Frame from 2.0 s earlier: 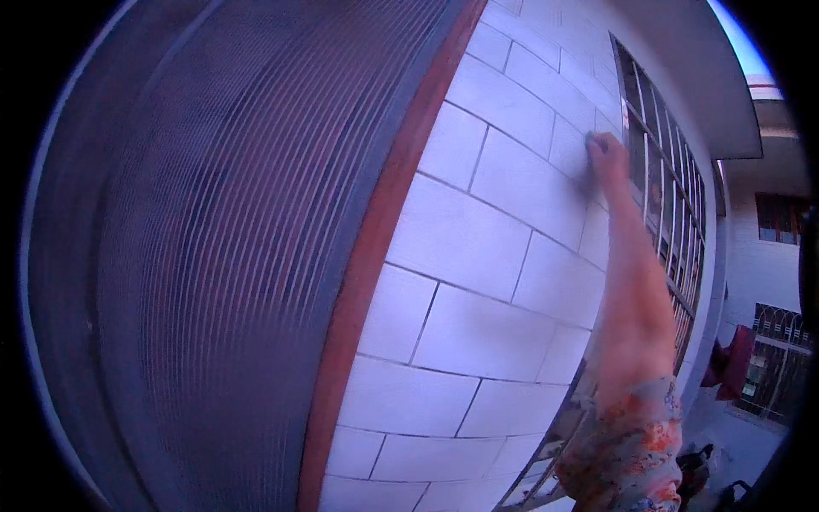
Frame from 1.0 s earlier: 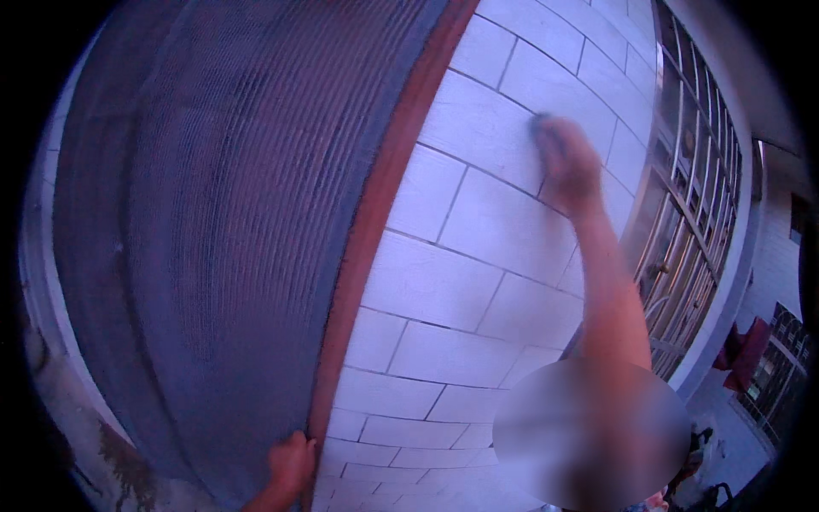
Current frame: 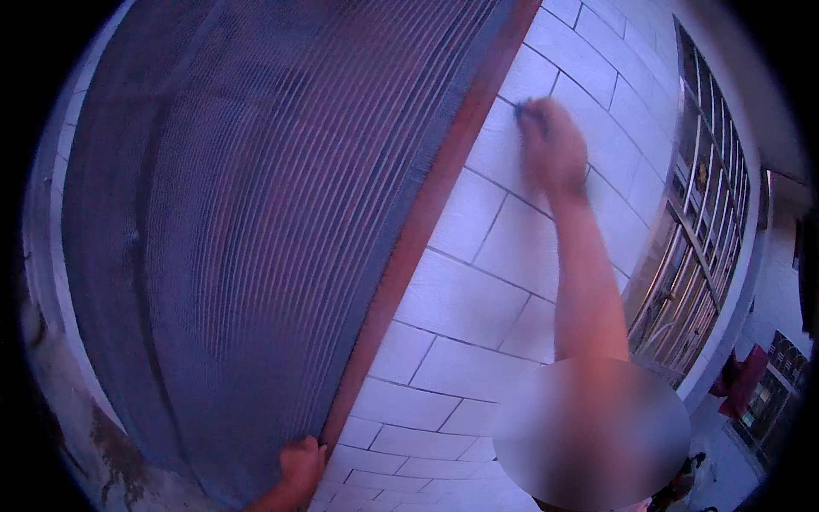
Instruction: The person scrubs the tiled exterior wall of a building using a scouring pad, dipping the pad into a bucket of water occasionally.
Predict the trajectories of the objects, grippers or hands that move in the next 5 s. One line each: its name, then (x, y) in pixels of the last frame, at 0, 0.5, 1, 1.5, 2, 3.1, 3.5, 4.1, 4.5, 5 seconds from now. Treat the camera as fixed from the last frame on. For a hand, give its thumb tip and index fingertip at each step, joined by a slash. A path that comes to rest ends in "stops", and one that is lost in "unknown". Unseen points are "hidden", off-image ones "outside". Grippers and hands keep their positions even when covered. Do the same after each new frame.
dark steel-wool scouring pad: (523, 111) (533, 89) (459, 250) (515, 197) (531, 258) (588, 208) (597, 223) (603, 194) (627, 128) (650, 97)
left hand: (327, 451)/(314, 452) (328, 451)/(316, 453) (325, 448)/(312, 449) (322, 447)/(309, 448) (314, 446)/(303, 447) (491, 344)/(508, 319) (584, 237)/(611, 213) (586, 202)/(594, 199) (617, 136)/(618, 135) (638, 93)/(640, 90)
right hand: (532, 116)/(535, 108) (537, 95)/(539, 86) (475, 260)/(467, 253) (534, 211)/(535, 202) (535, 268)/(537, 264) (584, 214)/(594, 205) (589, 227)/(590, 191) (641, 264)/(649, 248) (645, 283)/(656, 270) (648, 279)/(656, 265)

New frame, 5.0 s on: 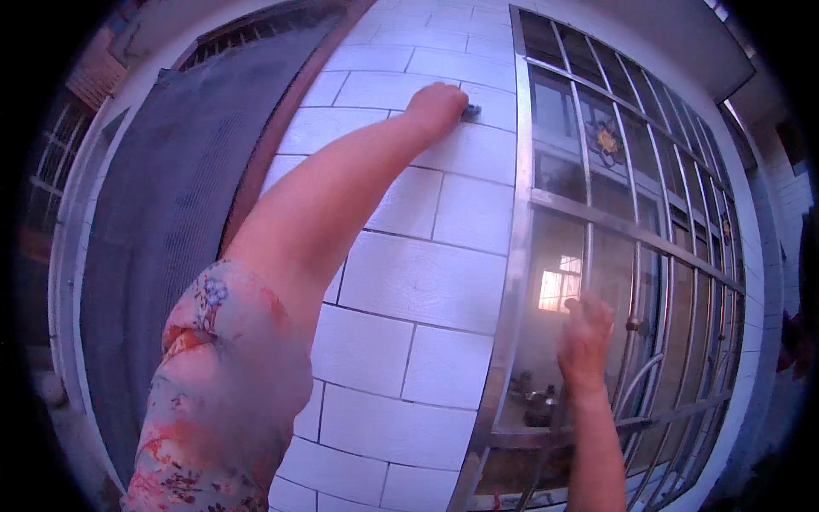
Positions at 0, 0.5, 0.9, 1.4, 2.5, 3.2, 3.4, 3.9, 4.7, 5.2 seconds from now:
dark steel-wool scouring pad: (470, 111) (468, 88) (393, 75) (396, 72) (413, 77) (486, 103) (467, 92) (412, 77) (455, 85) (466, 90)
left hand: (452, 117)/(454, 113) (458, 97)/(461, 96) (391, 81)/(389, 81) (399, 84)/(401, 85) (405, 91)/(411, 90) (476, 109)/(482, 109) (457, 100)/(462, 99) (404, 86)/(405, 87) (428, 93)/(438, 91) (450, 97)/(455, 98)
right hand: (574, 325)/(573, 301) (569, 330)/(565, 306) (568, 334)/(563, 314) (570, 335)/(565, 316) (562, 339)/(559, 320) (570, 340)/(562, 321) stops

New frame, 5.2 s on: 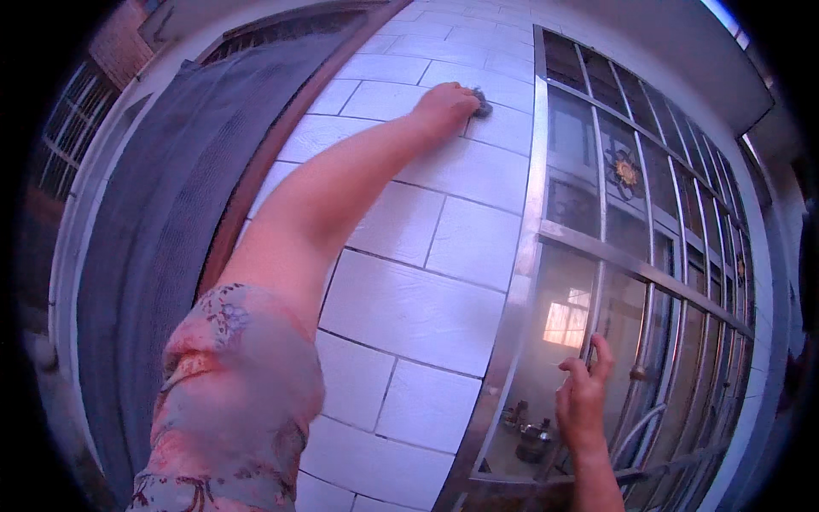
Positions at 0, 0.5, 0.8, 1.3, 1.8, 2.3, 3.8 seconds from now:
dark steel-wool scouring pad: (480, 104) (454, 92) (468, 102) (473, 102) (483, 104) (475, 117) (433, 87)
left hand: (463, 110)/(469, 111) (434, 100)/(441, 100) (443, 106)/(451, 105) (448, 108)/(458, 107) (460, 112)/(473, 108) (457, 121)/(469, 119) (432, 106)/(436, 103)

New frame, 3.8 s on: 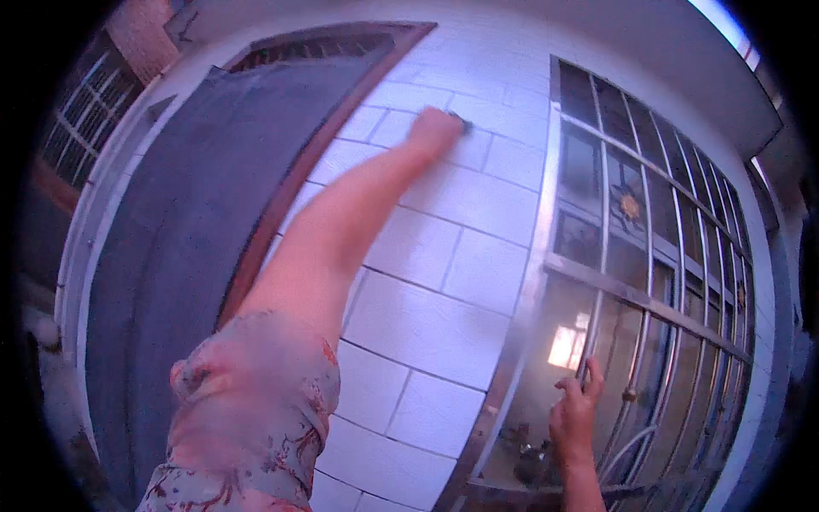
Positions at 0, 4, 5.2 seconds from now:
right hand: (567, 403)/(561, 386) outside unknown

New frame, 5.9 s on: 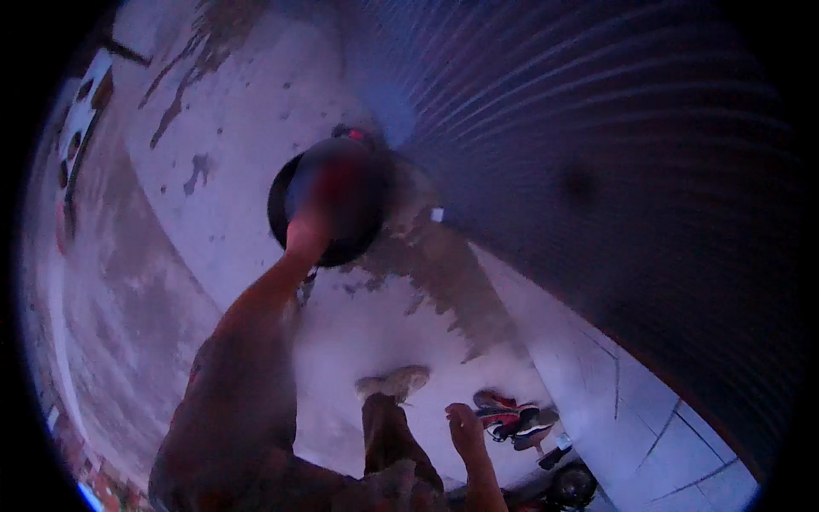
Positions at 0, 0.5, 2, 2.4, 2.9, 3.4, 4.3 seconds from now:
dark steel-wool scouring pad: hidden hidden (269, 424) outside hidden hidden hidden
left hand: (330, 227)/(330, 223) (355, 226)/(358, 219) outside outside unknown
right hand: (454, 415)/(450, 409) (422, 391)/(421, 378) (296, 344)/(297, 317) (370, 496)/(408, 384) unknown

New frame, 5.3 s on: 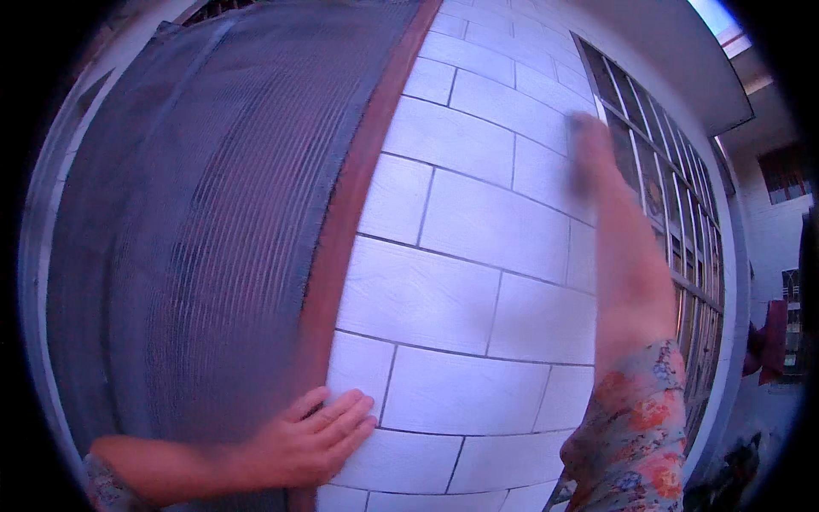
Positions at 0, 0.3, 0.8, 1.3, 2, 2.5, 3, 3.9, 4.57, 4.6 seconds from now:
dark steel-wool scouring pad: (575, 123) (511, 99) (504, 122) (520, 429) (591, 156) (571, 129) (549, 110) (450, 66) (546, 97) (559, 107)
left hand: (347, 448)/(367, 422) (346, 442)/(369, 415) (332, 409)/(367, 371) (326, 403)/(353, 372) (338, 415)/(367, 375) (338, 413)/(370, 378) (344, 409)/(371, 382) (350, 407)/(370, 384) (342, 409)/(364, 389) (341, 410)/(364, 388)
right hand: (579, 123)/(573, 113) (519, 112)/(510, 100) (519, 135)/(510, 116) (542, 426)/(520, 422) (593, 161)/(594, 145) (571, 128)/(564, 117) (546, 110)/(537, 97) (466, 69)/(459, 63) (549, 103)/(542, 92) (560, 112)/(554, 102)

